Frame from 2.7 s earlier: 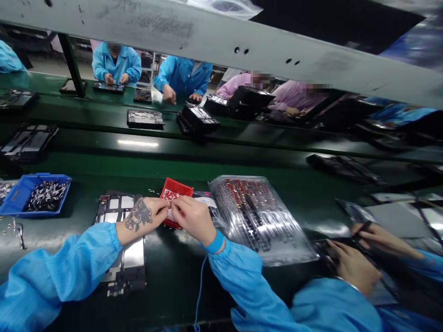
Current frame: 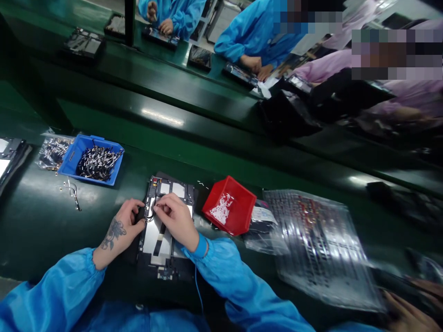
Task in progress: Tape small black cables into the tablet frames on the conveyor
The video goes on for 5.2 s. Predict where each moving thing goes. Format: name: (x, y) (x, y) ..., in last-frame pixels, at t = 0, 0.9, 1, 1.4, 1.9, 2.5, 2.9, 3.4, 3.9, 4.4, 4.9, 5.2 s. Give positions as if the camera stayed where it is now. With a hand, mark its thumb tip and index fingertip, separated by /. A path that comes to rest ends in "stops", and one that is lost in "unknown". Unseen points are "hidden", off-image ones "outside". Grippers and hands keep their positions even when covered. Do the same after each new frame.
black tablet frame with silver panels: (168, 228) (168, 228) (168, 228) (168, 228) (172, 152) (176, 126) (182, 135) stops
small clear plastic bag: (54, 152) (54, 152) (54, 152) (54, 152) (54, 152) (43, 150) (99, 223) (159, 241) (155, 242) (166, 240) (158, 242) (165, 242)
bunch of small black cables: (54, 153) (54, 153) (54, 153) (54, 153) (54, 153) (43, 152) (96, 227) (158, 243) (151, 236) (163, 238) (151, 239) (158, 241)
left hand: (141, 218)/(145, 208) (143, 220)/(156, 218) (143, 220)/(156, 218) (142, 219)/(156, 217) (37, 166)/(34, 159) (38, 155)/(33, 159) (86, 214)/(85, 203) (158, 228)/(153, 233) (175, 244)/(165, 254) (164, 246)/(155, 264) (165, 247)/(167, 245) (148, 235)/(148, 218)
right hand: (156, 207)/(155, 210) (158, 203)/(164, 204) (158, 199)/(165, 201) (152, 275)/(158, 267) (167, 180)/(166, 180) (163, 149)/(163, 147) (135, 222)/(141, 198) (168, 246)/(176, 247) (170, 255)/(176, 256) (187, 237)/(191, 247) (166, 239)/(159, 230) (172, 237)/(167, 225)

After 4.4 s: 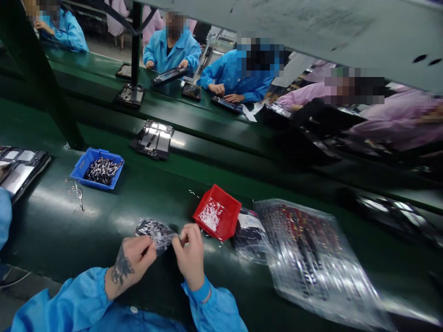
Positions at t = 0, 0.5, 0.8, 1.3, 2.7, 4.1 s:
small clear plastic bag: (156, 235) (149, 236) (155, 236) (152, 225) (140, 227) outside
bunch of small black cables: (153, 233) (143, 234) (149, 234) (147, 223) (140, 228) (80, 201)
left hand: (154, 240)/(145, 256) (154, 240)/(157, 240) (140, 229)/(143, 219) (140, 223)/(144, 228) (132, 218)/(141, 221) outside
right hand: (175, 236)/(178, 244) (156, 236)/(151, 228) (160, 231)/(156, 221) (153, 232)/(154, 212) (139, 240)/(137, 224) (83, 210)/(92, 200)

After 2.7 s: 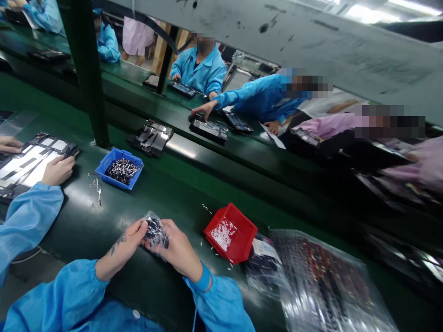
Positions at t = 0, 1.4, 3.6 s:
small clear plastic bag: (154, 231) (22, 219) hidden
bunch of small black cables: (154, 232) (99, 195) (100, 203)
left hand: (150, 221)/(155, 226) outside/(4, 228) (90, 198)/(87, 203)
right hand: (151, 244)/(151, 228) (101, 204)/(109, 196) unknown

